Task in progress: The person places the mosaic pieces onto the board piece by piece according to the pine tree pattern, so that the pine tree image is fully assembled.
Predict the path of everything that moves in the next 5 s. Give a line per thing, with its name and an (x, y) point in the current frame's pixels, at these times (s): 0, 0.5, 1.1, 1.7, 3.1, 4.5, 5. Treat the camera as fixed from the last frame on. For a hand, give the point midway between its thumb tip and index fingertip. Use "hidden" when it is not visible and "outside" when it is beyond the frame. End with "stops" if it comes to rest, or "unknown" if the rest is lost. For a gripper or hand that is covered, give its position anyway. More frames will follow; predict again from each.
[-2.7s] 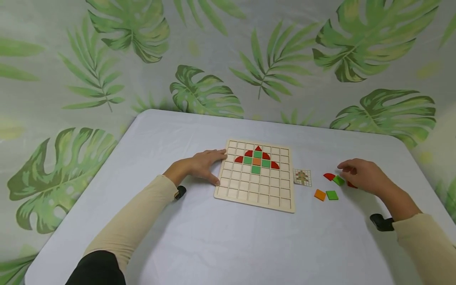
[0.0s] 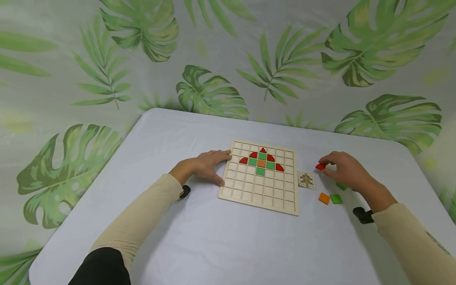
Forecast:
red quarter-circle tile: (321, 167) (307, 162) (279, 164) (259, 164) (251, 169) stops
right hand: (322, 168) (310, 164) (282, 164) (261, 166) (254, 170) (280, 157) (333, 158)

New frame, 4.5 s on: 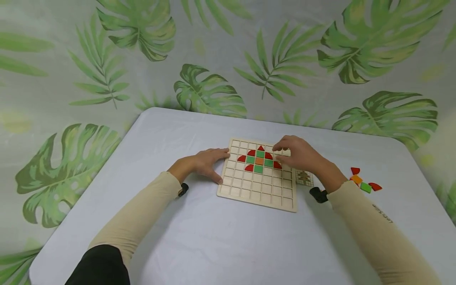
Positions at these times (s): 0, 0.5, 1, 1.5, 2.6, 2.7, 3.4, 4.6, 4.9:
red quarter-circle tile: (353, 184) (353, 184) (353, 184) (353, 184) (354, 187) (354, 187) (355, 186) (332, 172) (322, 171)
right hand: (277, 155) (330, 155) (363, 170) (358, 182) (351, 188) (352, 189) (355, 187) (333, 174) (320, 174)

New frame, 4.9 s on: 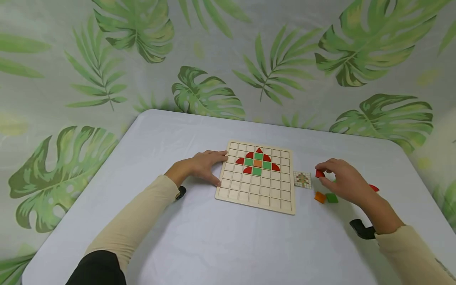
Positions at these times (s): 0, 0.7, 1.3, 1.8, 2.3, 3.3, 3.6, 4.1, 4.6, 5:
red quarter-circle tile: (320, 173) (278, 176) (271, 173) (271, 173) (268, 173) stops
right hand: (318, 176) (277, 177) (272, 173) (270, 173) (271, 174) (269, 173) (268, 173) (288, 166) (342, 167) (365, 173)

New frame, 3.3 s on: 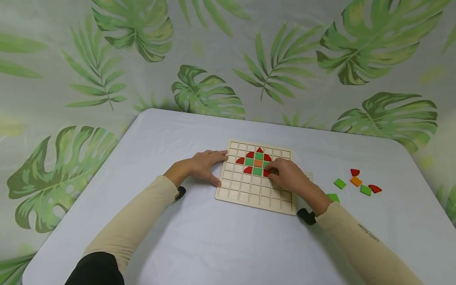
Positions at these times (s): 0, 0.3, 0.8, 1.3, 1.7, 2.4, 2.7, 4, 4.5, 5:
right hand: (269, 173) (269, 173) (289, 166) (344, 167) (368, 173) (376, 182) (370, 186) (357, 185) (357, 184) (360, 181)

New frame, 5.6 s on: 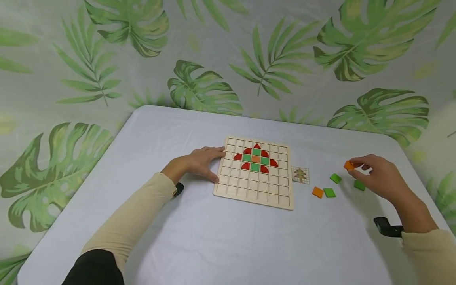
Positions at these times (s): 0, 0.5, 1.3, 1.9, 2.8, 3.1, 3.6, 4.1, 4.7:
orange square tile: (349, 166) (322, 167) (267, 172) (256, 175) stops
right hand: (350, 168) (322, 170) (269, 174) (257, 176) (256, 177) (256, 176) (264, 168) (287, 165) (304, 166)

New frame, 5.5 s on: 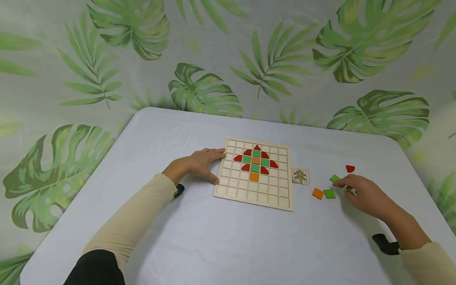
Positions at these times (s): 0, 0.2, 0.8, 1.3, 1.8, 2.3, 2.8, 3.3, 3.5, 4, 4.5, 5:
green square tile: (330, 194) (330, 194) (329, 193) (332, 193) (335, 186) (319, 183) (296, 180) (267, 180) (259, 178) (247, 175) stops
right hand: (339, 189) (334, 194) (330, 196) (332, 195) (335, 188) (319, 185) (297, 181) (269, 181) (261, 178) (248, 175) stops

